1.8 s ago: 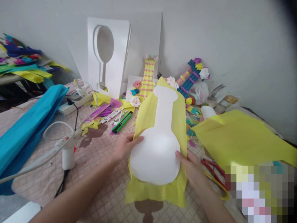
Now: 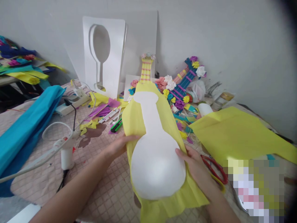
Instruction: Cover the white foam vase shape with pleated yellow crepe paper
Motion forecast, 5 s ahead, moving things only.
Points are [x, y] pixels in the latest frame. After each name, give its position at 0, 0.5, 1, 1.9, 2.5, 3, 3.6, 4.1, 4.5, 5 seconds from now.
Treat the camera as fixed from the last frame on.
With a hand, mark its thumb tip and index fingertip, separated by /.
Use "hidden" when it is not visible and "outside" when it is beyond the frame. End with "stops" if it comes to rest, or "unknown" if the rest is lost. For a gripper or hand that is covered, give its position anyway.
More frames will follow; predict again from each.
white foam vase shape on yellow crepe paper: [155, 147] [160, 139] [149, 127] [150, 112] [155, 90] [166, 94] [171, 101] [171, 101] [170, 100] [177, 104]
scissors with red and yellow handles: [213, 167] [213, 167] [213, 167] [207, 172] [200, 193] [167, 173] [169, 172] [168, 171] [166, 170] [173, 175]
thin wooden stick: hidden hidden hidden [197, 166] [178, 167] [178, 167] [178, 167] [178, 167] [178, 167] hidden
left hand: [140, 138]/[143, 132] [136, 134]/[142, 131] [137, 131]/[140, 125] [139, 127]/[142, 119] [144, 109]/[148, 102] [146, 109]/[153, 101] [151, 114]/[158, 107] [151, 114]/[159, 106] [151, 114]/[157, 105] [156, 119]/[165, 111]
right hand: [176, 150]/[174, 143] [183, 136]/[181, 133] [214, 157]/[210, 153] [207, 177]/[208, 176] [194, 184]/[178, 185] [156, 190]/[155, 169] [161, 177]/[156, 167] [164, 177]/[154, 169] [157, 183]/[153, 174] [170, 194]/[156, 176]

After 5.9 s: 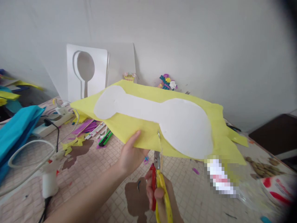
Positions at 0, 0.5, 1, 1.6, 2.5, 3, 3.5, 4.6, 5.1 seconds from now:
white foam vase shape on yellow crepe paper: [154, 115] [150, 114] [150, 117] [147, 118] [147, 118] [146, 118] [143, 116] [133, 133] [133, 142]
scissors with red and yellow handles: [157, 172] [157, 173] [159, 174] [159, 176] [162, 178] [162, 179] [178, 186] [186, 182] [186, 182]
left hand: [141, 130]/[145, 120] [140, 133]/[140, 121] [140, 136]/[141, 123] [140, 139]/[144, 127] [140, 141]/[145, 127] [141, 141]/[145, 128] [136, 132]/[137, 121] [125, 141]/[129, 135] [136, 163]/[141, 161]
right hand: [145, 176]/[143, 180] [149, 184]/[144, 183] [161, 196]/[144, 185] [163, 198]/[142, 188] [163, 200]/[146, 191] [169, 201]/[146, 197] [176, 195]/[176, 192] [142, 149]/[141, 150] [150, 155]/[148, 156]

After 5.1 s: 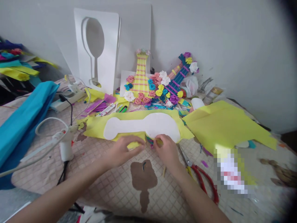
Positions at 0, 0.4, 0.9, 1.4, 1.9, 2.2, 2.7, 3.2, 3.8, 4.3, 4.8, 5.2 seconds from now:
white foam vase shape on yellow crepe paper: [142, 126] [145, 129] [144, 130] stops
left hand: [143, 146]/[148, 145] [149, 139]/[154, 138] [149, 140]/[150, 143] [148, 139]/[150, 140] [149, 140]/[149, 141] [148, 138]/[150, 140] [138, 147]/[141, 144] [136, 132]/[136, 132] [141, 152]/[142, 155] [135, 131]/[133, 132] [139, 136]/[137, 137] [146, 148]/[138, 149]
right hand: [157, 140]/[155, 142] [160, 145]/[158, 146] [154, 147]/[155, 150] [156, 146]/[157, 149] [156, 146]/[157, 149] [155, 147]/[156, 149] [155, 148]/[155, 149] [156, 148]/[155, 149] [156, 148]/[155, 149] [156, 147]/[156, 149] [156, 148]/[156, 150] [158, 153]/[158, 153]

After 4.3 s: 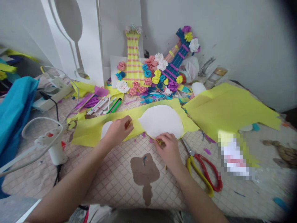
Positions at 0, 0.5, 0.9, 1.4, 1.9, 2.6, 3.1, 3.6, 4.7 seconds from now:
white foam vase shape on yellow crepe paper: [143, 122] [143, 122] [144, 124] [145, 124] [145, 124] [144, 125] [139, 125] [139, 138] hidden
left hand: [131, 125]/[130, 127] [136, 130]/[135, 131] [144, 142]/[136, 144] [148, 137]/[151, 135] [149, 136]/[150, 136] [147, 141]/[151, 136] [157, 145]/[158, 144] [151, 163]/[155, 164] [70, 171]/[66, 177]
right hand: [156, 140]/[156, 142] [156, 141]/[155, 143] [158, 146]/[158, 145] [162, 143]/[163, 144] [158, 145]/[159, 147] [169, 144]/[169, 145] [164, 143]/[164, 145] [186, 156]/[173, 154] unknown

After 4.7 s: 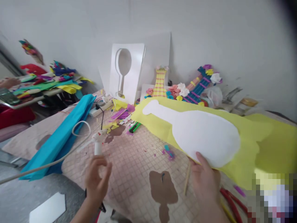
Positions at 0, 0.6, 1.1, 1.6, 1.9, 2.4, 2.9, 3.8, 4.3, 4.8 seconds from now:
white foam vase shape on yellow crepe paper: hidden [186, 128] [184, 130] [175, 129] [173, 129] [172, 129] [171, 129] [169, 129] stops
white hot glue gun: [97, 140] [97, 146] [122, 154] [155, 165] [156, 171] [156, 172] [155, 170] [153, 167] [150, 163] [149, 159]
left hand: [111, 162]/[108, 165] [104, 151]/[103, 152] unknown

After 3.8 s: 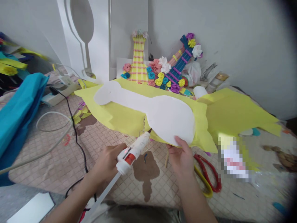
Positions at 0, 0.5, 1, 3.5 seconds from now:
white foam vase shape on yellow crepe paper: [148, 110] [147, 110] [148, 111] [171, 111]
white hot glue gun: [132, 154] [128, 150] [127, 146] [73, 134]
left hand: [128, 155]/[122, 160] [128, 152]/[120, 157] [125, 149]/[119, 155] [78, 140]/[77, 140]
right hand: [176, 136]/[183, 127] [176, 136]/[182, 127] [175, 137]/[183, 127] [187, 138]/[190, 133]

